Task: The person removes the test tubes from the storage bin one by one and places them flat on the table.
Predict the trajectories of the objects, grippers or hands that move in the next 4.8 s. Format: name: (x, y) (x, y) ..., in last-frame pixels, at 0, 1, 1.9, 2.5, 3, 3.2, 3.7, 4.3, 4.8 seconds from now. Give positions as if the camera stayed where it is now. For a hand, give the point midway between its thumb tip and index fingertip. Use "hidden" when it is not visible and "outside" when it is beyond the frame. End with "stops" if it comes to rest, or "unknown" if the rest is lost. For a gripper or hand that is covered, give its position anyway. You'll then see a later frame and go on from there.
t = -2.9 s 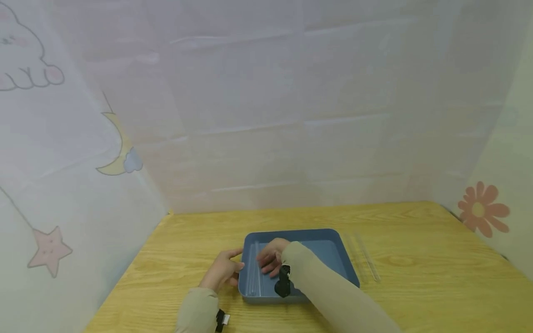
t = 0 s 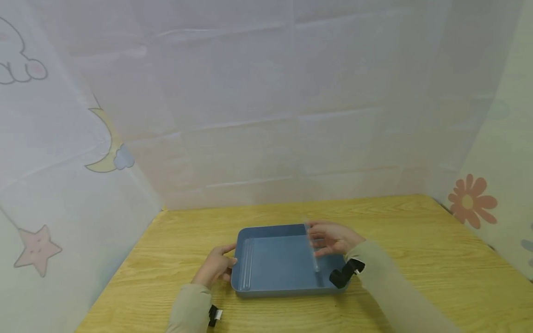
clear test tube: (311, 247) (338, 245) (358, 247) (366, 246) (373, 250) stops
right hand: (313, 228) (339, 227) (358, 228) (367, 230) (372, 233) (375, 234) stops

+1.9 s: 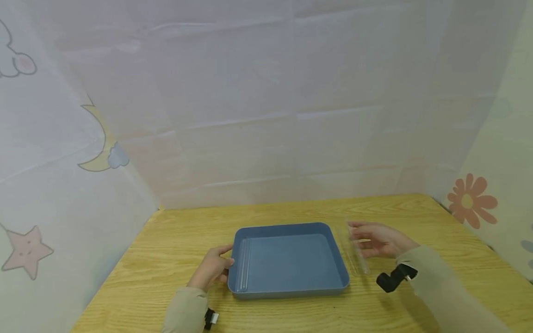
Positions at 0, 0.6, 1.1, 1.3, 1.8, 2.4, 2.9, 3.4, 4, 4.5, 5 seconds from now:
clear test tube: (357, 248) (366, 248) (373, 251) (375, 251) (378, 251) (378, 253) (375, 250) (372, 250) stops
right hand: (357, 229) (366, 230) (371, 233) (374, 234) (379, 237) (380, 235) (376, 234) (374, 236) (380, 228) (371, 226) (353, 226)

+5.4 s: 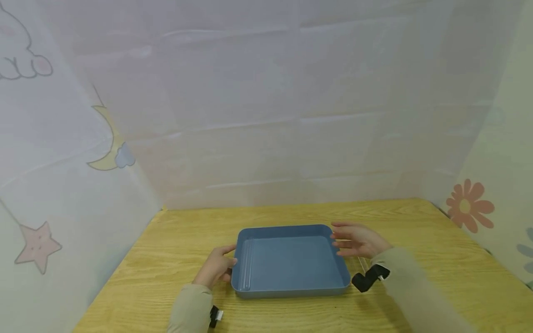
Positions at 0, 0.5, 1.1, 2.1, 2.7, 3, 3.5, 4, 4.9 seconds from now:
right hand: (340, 228) (330, 229) (316, 231) (298, 235) (285, 240) (281, 241) (273, 242) (266, 244) (254, 251)

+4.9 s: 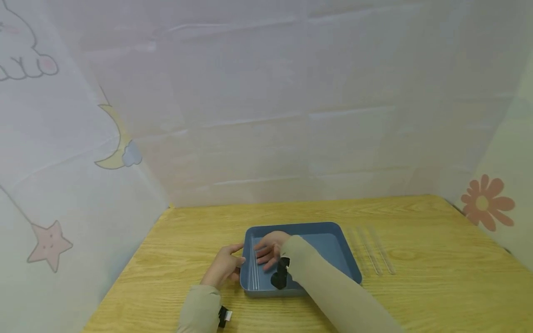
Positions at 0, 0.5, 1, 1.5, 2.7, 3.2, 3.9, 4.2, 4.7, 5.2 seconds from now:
clear test tube: (255, 265) (254, 264) (262, 260) (276, 255) (315, 250) (324, 249) (336, 248) (339, 248) (347, 248) (357, 251)
right hand: (261, 249) (255, 255) (264, 245) (277, 237) (314, 231) (322, 230) (334, 228) (337, 227) (344, 229) (352, 231)

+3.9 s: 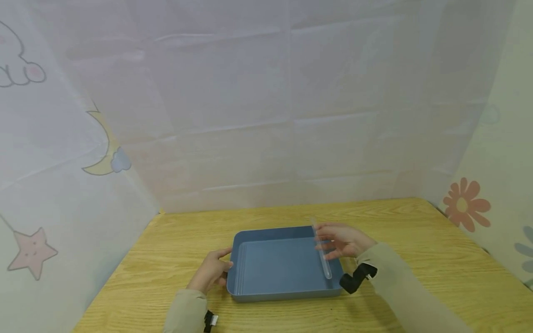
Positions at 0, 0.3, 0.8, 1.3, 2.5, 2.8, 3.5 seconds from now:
clear test tube: (321, 250) (324, 250) (332, 250) (341, 252) (367, 255) (370, 255) (381, 256)
right hand: (320, 230) (323, 230) (330, 231) (338, 233) (365, 236) (369, 237) (379, 238)

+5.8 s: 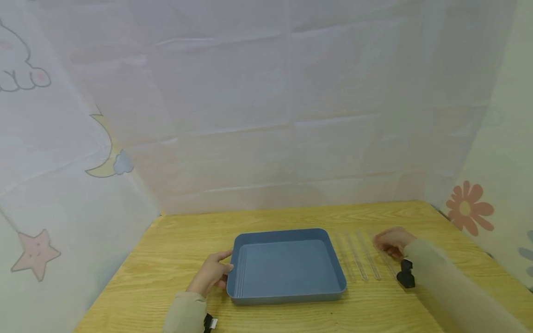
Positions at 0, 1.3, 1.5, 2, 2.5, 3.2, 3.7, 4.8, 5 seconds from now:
clear test tube: (386, 259) (370, 259) stops
right hand: (383, 243) (374, 229) (362, 229) (346, 229) (333, 230) (317, 230) (306, 229) (278, 242) (273, 242)

